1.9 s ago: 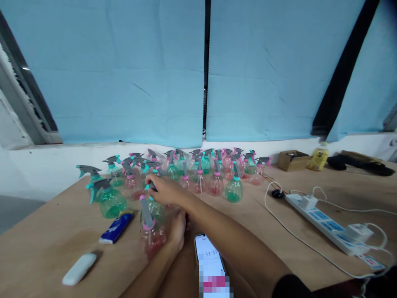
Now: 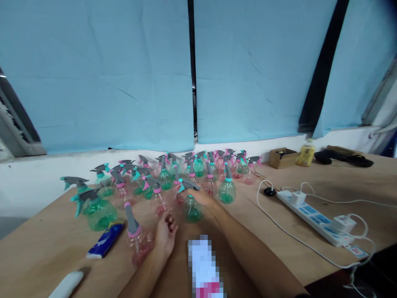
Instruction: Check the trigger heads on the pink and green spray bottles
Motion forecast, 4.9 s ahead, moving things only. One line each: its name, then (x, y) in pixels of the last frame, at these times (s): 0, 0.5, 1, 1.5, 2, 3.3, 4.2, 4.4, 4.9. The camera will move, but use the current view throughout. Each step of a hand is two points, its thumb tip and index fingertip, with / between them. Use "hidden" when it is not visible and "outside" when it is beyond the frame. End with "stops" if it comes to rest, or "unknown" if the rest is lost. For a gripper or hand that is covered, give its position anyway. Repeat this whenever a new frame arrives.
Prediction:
green spray bottle with grey and teal trigger: (192, 206) (195, 209) (196, 211) (195, 210) (196, 211) (175, 209) (144, 218) stops
pink spray bottle with grey and pink trigger: (138, 242) (128, 246) stops
left hand: (172, 210)/(169, 215) (159, 211)/(157, 216) (168, 210)/(165, 219) (168, 211)/(165, 219) (169, 210)/(168, 216) (179, 209)/(184, 222) (165, 208)/(168, 211) (167, 207)/(168, 210) (178, 208)/(179, 212)
right hand: (187, 192)/(182, 190) (190, 195)/(184, 196) (192, 196)/(187, 200) (191, 196)/(186, 200) (191, 198)/(186, 202) (181, 204)/(175, 197) (181, 201)/(176, 206) (182, 200)/(177, 205) (176, 206)/(172, 202)

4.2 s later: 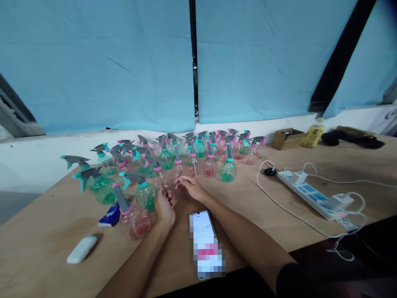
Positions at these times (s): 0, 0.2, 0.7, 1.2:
left hand: (164, 185)/(168, 188) (166, 185)/(168, 187) (178, 186)/(179, 189) (178, 191)/(178, 194)
right hand: (180, 179)/(175, 184) (181, 178)/(176, 183) (175, 184)/(171, 180) (158, 175)/(151, 171)

